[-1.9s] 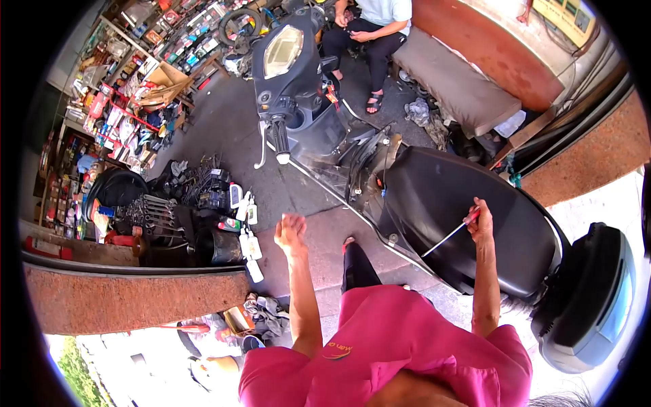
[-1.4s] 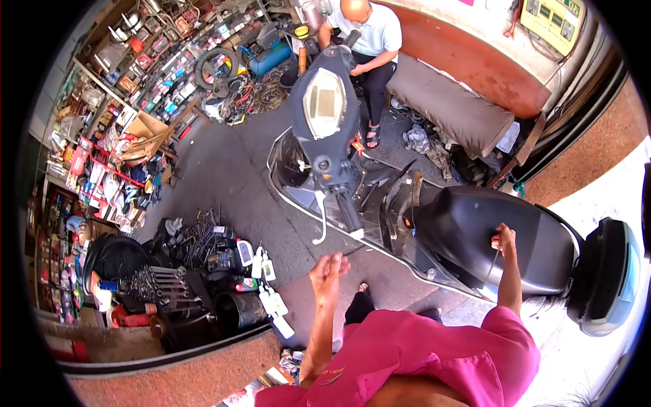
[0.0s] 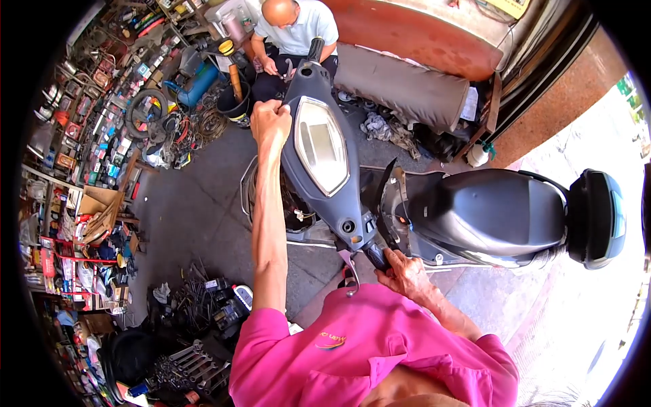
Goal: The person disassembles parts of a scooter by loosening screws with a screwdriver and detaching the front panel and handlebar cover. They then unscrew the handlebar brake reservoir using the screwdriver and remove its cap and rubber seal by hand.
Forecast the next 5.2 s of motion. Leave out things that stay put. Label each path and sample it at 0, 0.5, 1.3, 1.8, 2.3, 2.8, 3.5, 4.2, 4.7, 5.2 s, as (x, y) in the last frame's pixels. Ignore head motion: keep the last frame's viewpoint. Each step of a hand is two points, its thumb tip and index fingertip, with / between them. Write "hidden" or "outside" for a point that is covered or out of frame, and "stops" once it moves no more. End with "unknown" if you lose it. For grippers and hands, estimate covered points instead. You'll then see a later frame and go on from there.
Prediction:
red-handled screwdriver: hidden hidden hidden hidden (291, 151) (285, 132) (300, 117) (288, 156) (266, 112) (252, 97)
scooter handlebar with gray dashboard cover: (319, 149) (323, 148) (324, 155) (353, 158) (311, 153) (302, 143) (326, 140) (312, 134) (269, 120) (269, 120)
left hand: (285, 108)/(281, 106) (287, 107)/(282, 105) (246, 126)/(248, 125) (263, 64)/(250, 54) (265, 75)/(273, 60) (262, 78)/(268, 57) (295, 66)/(283, 58) (288, 65)/(284, 58) (268, 115)/(255, 100) (275, 117)/(262, 99)
right hand: (380, 273)/(387, 251) (384, 272)/(388, 249) (398, 262)/(410, 243) (415, 252)/(430, 246) (257, 131)/(274, 121) (259, 125)/(266, 121) (278, 105)/(284, 101) (261, 135)/(273, 132) (272, 102)/(266, 125) (278, 74)/(265, 99)

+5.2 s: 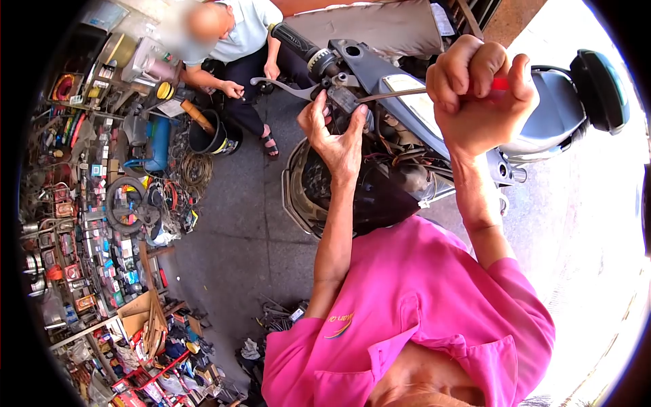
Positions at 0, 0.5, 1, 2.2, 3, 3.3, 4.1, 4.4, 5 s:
red-handled screwdriver: (437, 90) (390, 75) (396, 54) hidden (339, 28) (374, 58) (351, 73) (358, 71) (383, 70)
left hand: (366, 109)/(326, 93) (358, 109)/(326, 92) (283, 30)/(276, 34) (307, 79)/(301, 67) (366, 77)/(363, 63) (369, 87)/(347, 64) (355, 108)/(343, 108) (359, 106)/(345, 103) (363, 110)/(353, 98)
right hand: (536, 68)/(484, 92) (444, 5)/(426, 53) outside/(420, 16) outside (284, 59)/(352, 81) (407, 70)/(403, 44) (357, 38)/(366, 20) (457, 32)/(427, 24) (391, 54)/(410, 21)

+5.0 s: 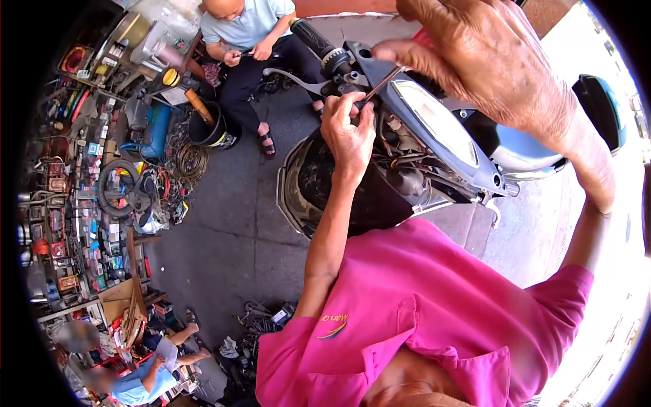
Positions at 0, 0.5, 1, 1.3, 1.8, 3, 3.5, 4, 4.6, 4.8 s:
red-handled screwdriver: (403, 65) (392, 67) (383, 58) (391, 63) (384, 63) (391, 67) (398, 68) (393, 66) (418, 64) (443, 44)
right hand: (411, 53)/(431, 26) (410, 63)/(419, 30) (411, 65)/(411, 23) (414, 65)/(417, 22) (420, 50)/(390, 19) (412, 61)/(410, 21) (424, 59)/(421, 35) (434, 57)/(413, 28) (468, 66)/(455, 21) (496, 52)/(489, 5)

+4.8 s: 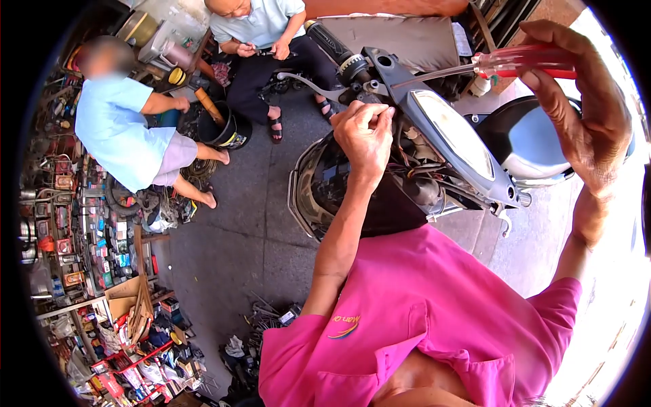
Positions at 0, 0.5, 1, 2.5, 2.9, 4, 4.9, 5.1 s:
red-handled screwdriver: (478, 66) (481, 83) (482, 95) (420, 72) (419, 71) (402, 48) (403, 58) (397, 61)
left hand: (390, 109)/(386, 106) (390, 112)/(387, 109) (379, 109)/(379, 103) (364, 104)/(359, 96) (362, 101)/(357, 96) stops
right hand: (530, 81)/(526, 30) (524, 100)/(524, 53) (521, 111)/(524, 69) (456, 77)/(455, 37) (457, 74)/(457, 34) (434, 37)/(440, 7) (436, 61)/(437, 26) (424, 52)/(423, 24)

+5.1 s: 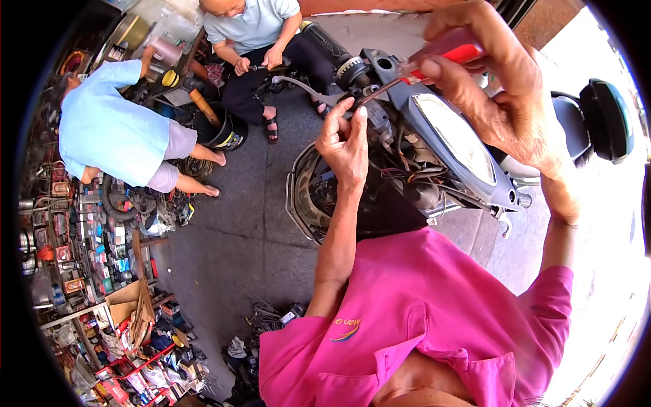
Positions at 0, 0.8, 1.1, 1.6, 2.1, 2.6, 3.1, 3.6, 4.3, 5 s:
red-handled screwdriver: (407, 76) (442, 90) (444, 87) (343, 77) (337, 70) (339, 71) (363, 91) (387, 72) (376, 87) (397, 71)
left hand: (364, 110)/(353, 101) (363, 110)/(354, 103) (362, 107)/(356, 103) (362, 106)/(356, 103) (322, 88)/(336, 95) (325, 100)/(316, 95) (362, 108)/(358, 101) stops
right hand: (437, 67)/(436, 35) (489, 90)/(494, 69) (489, 84)/(491, 66) (361, 30)/(375, 47) outside/(375, 3) (326, 19)/(322, 54) (337, 30)/(371, 15) (393, 33)/outside (396, 66)/(383, 26) (427, 42)/(414, 6)

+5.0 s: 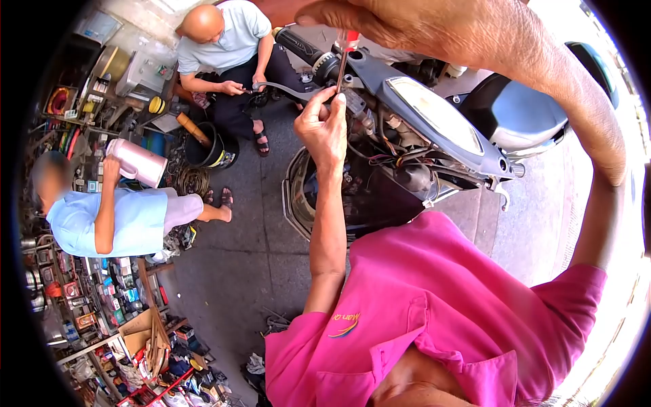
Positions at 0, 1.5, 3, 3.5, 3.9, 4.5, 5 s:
red-handled screwdriver: (348, 43) (344, 35) (355, 40) (356, 37) (374, 20) (491, 147) hidden
left hand: (342, 97)/(336, 90) (340, 98)/(334, 89) (342, 95)/(335, 90) (342, 92)/(335, 89) (341, 90)/(334, 92) (299, 124)/(310, 127) (323, 139)/(336, 141)
right hand: (369, 13)/outside (353, 20)/outside (381, 14)/outside (384, 16)/outside (404, 3)/outside (519, 105)/(513, 92) (351, 115)/(365, 98)

